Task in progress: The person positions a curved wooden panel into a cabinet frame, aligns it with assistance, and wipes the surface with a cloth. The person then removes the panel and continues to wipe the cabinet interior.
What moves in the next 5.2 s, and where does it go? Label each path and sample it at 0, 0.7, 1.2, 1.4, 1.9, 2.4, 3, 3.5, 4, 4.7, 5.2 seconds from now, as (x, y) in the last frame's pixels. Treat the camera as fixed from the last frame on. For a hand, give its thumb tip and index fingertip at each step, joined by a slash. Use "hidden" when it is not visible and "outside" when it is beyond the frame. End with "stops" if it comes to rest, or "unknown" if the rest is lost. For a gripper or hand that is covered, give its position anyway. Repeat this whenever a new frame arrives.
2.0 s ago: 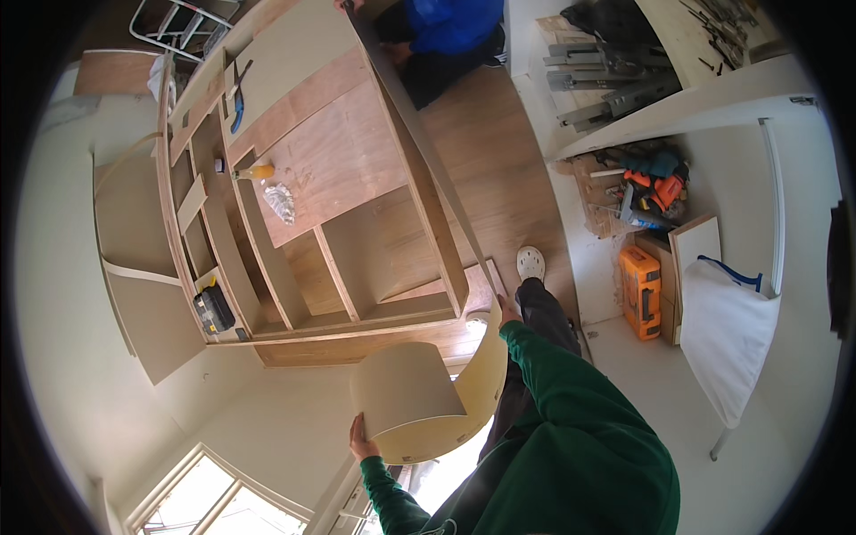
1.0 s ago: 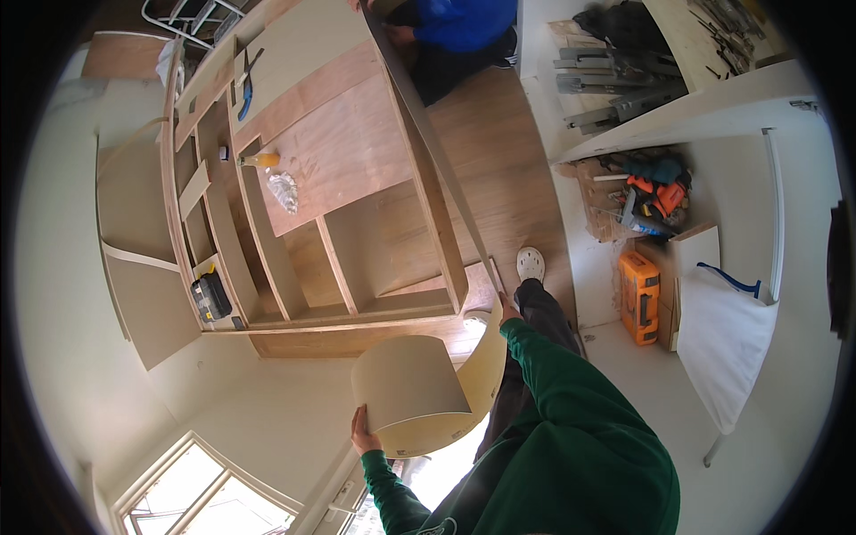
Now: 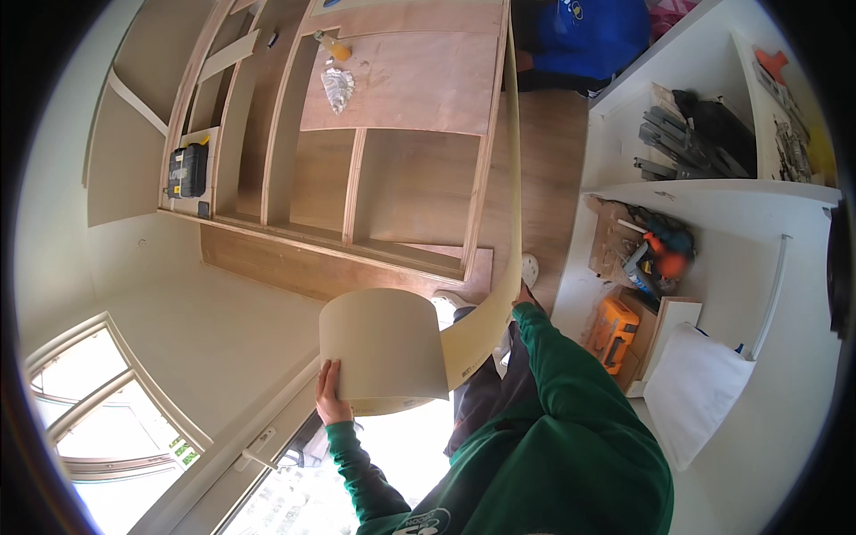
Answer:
long flexible beige laminate strip: (479, 332) (482, 337) (477, 340) (473, 339) (462, 341) (457, 343) (453, 343) (452, 342) (450, 341) (435, 348) (397, 379)
left hand: (337, 384)/(336, 362) (344, 386)/(338, 367) (337, 386)/(330, 366) (329, 392)/(323, 372) (293, 402)/(287, 380) (289, 399)/(283, 381) (295, 400)/(287, 383) (296, 400)/(289, 384) (296, 401)/(289, 384) (285, 408)/(277, 391) (270, 377)/(265, 357)

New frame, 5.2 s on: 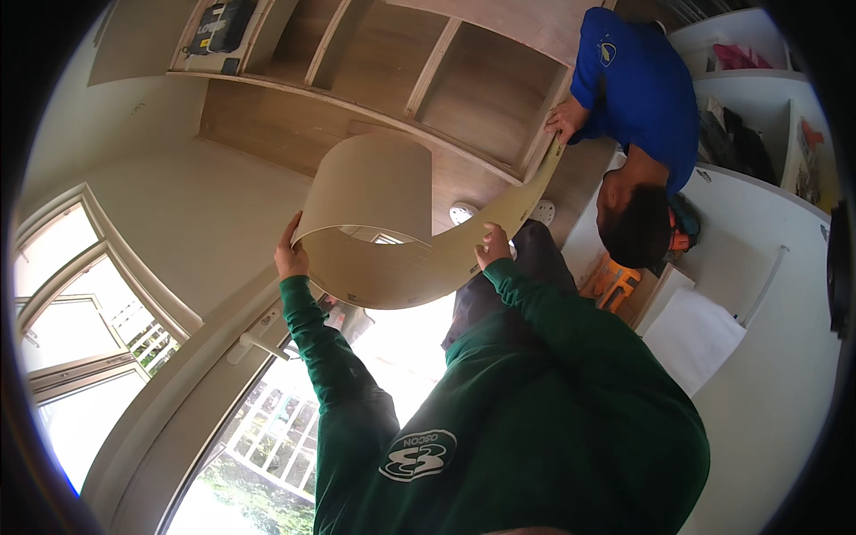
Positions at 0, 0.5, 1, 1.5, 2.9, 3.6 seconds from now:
long flexible beige laminate strip: (448, 261) (435, 264) (439, 258) (430, 247) (404, 226) (393, 222)
left hand: (295, 241)/(297, 213) (260, 191)/(248, 179) (267, 148)/(256, 141) (283, 131)/(278, 123) (257, 163)/(257, 149) (254, 168)/(252, 152)
right hand: (475, 248)/(486, 225) (426, 317)/(407, 267) (410, 295)/(404, 261) (386, 273)/(387, 241) (473, 240)/(466, 223) (457, 239)/(458, 233)

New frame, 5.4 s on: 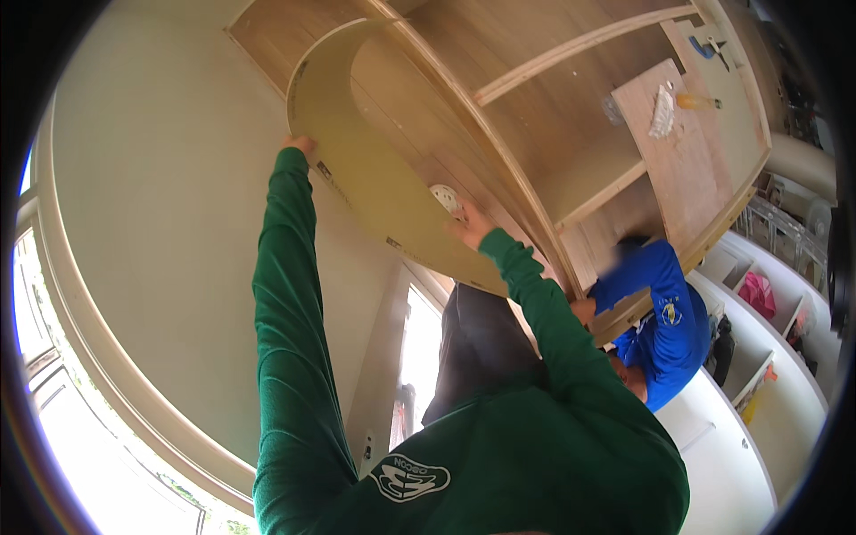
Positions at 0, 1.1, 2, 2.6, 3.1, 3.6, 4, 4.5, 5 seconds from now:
long flexible beige laminate strip: (401, 214) (396, 184) (377, 117) (306, 54) (384, 67) (422, 84) (427, 106) (414, 103) (384, 103)
left hand: (313, 140)/(304, 134) (309, 150)/(307, 148) (359, 120)/(360, 128) (266, 84)/(262, 82) (282, 11)/outside outside (318, 3)/(348, 4) (310, 23)/(312, 19) (285, 48)/(289, 42)
right hand: (445, 231)/(456, 196) (408, 228)/(410, 197) (306, 86)/(311, 61) (326, 71)/(317, 60) (324, 61)/(323, 55) (332, 41)/(340, 42) (326, 27)/(333, 35) (322, 21)/(327, 25) (323, 66)/(342, 89)

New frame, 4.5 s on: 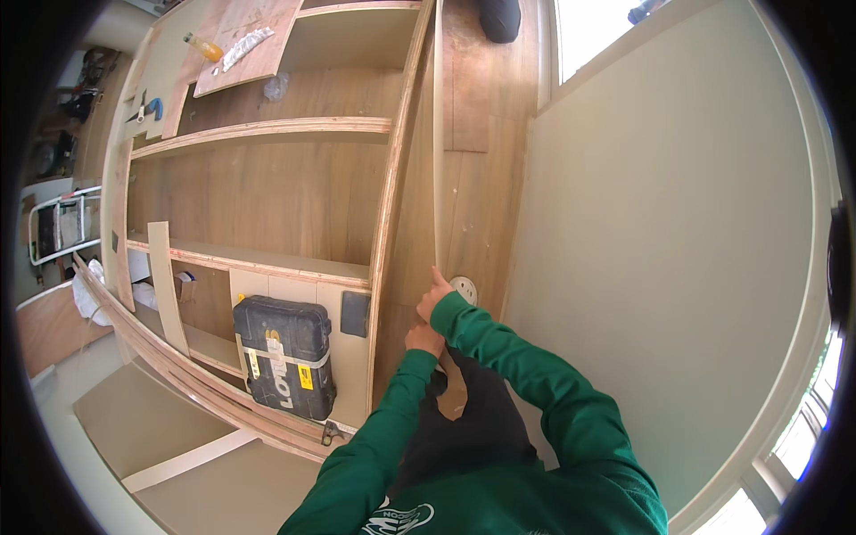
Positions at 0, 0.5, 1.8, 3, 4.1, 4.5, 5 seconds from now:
long flexible beige laminate strip: (439, 174) (465, 184) (467, 214) (490, 201) (531, 173) (547, 164) (535, 136)
left hand: (438, 329)/(432, 332) (478, 322)/(470, 326) (461, 338)/(471, 317) (491, 338)/(498, 318) (532, 316)/(546, 297) (539, 311)/(556, 291) (516, 311)/(529, 289)
right hand: (431, 315)/(431, 308) (473, 267)/(482, 229) (503, 192)/(495, 183) (480, 217)/(473, 221) (562, 123)/(575, 123) (580, 124)/(595, 120) (587, 116)/(601, 108)

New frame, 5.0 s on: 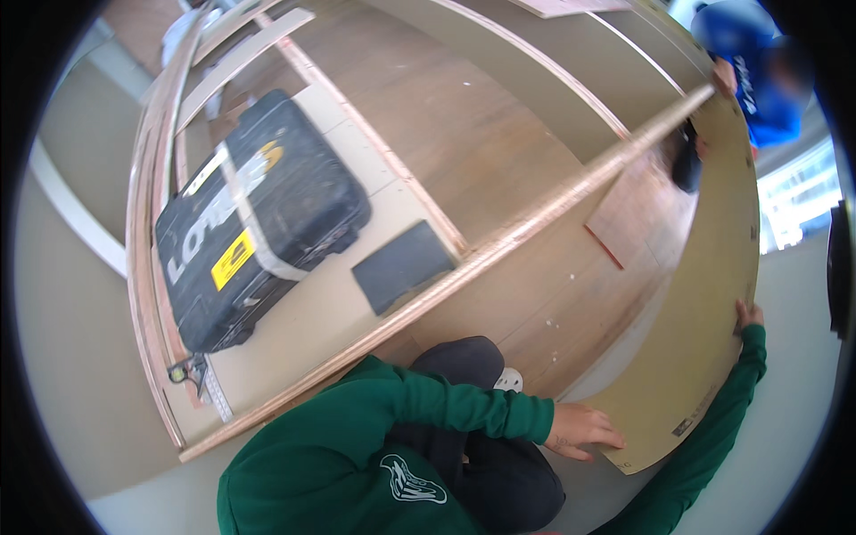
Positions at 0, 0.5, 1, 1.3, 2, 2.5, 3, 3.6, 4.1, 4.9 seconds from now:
long flexible beige laminate strip: (716, 274) (741, 213) (709, 254) (716, 229) (724, 281) (708, 282) (707, 274) (707, 257) (719, 239) (721, 252)
left hand: (583, 455)/(628, 436) (577, 252)/(601, 224) (533, 226)/(588, 184) (543, 222)/(575, 174) (538, 239)/(554, 199) (516, 262)/(537, 217) (520, 154)/(535, 105) (435, 124)/(424, 85) (495, 56)/(487, 36) (560, 73)/(559, 60)
right hand: (737, 301)/(745, 304) (745, 295)/(750, 299) (739, 314)/(745, 314) (735, 311)/(741, 311) (748, 313)/(750, 320) (746, 319)/(743, 331) (746, 312)/(744, 326) (744, 308)/(740, 317) (741, 331)/(751, 325) (669, 362)/(675, 371)

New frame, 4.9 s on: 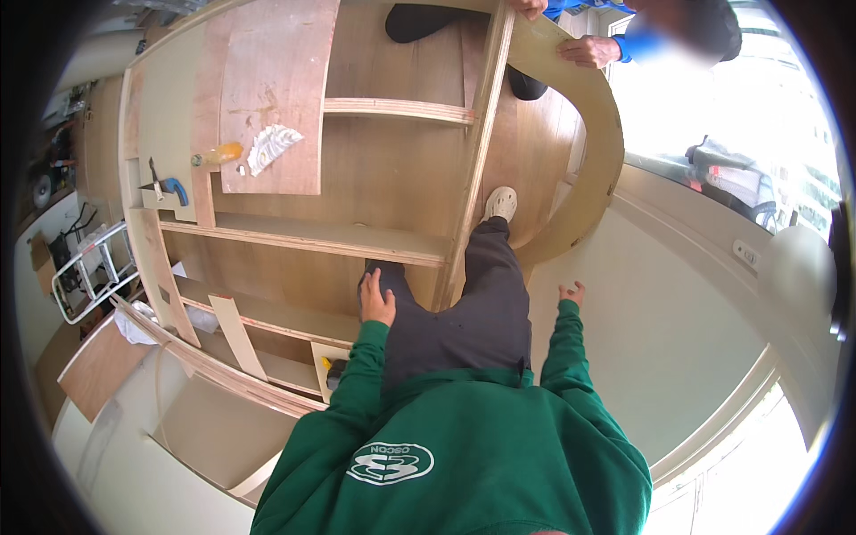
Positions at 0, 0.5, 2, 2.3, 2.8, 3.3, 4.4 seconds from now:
long flexible beige laminate strip: (602, 147) (583, 120) (560, 125) stops
hand saw with blue handle: (165, 186) (165, 186) (165, 186) (165, 186) (173, 188) (143, 208) (401, 285)
scraper with pale taped handle: (155, 179) (155, 179) (158, 189) (162, 175) (167, 164) stops
left hand: (388, 293)/(375, 269) (277, 291)/(264, 288) (174, 180)/(166, 193) (181, 165)/(176, 172) (201, 185)/(191, 192) (174, 205)/(166, 212) (426, 332)/(424, 314)
right hand: (561, 291)/(574, 286) (564, 252)/(575, 245) (469, 305)/(478, 298) (459, 307)/(468, 298) (454, 310)/(464, 302) (454, 311)/(463, 303) (456, 269)/(445, 251)

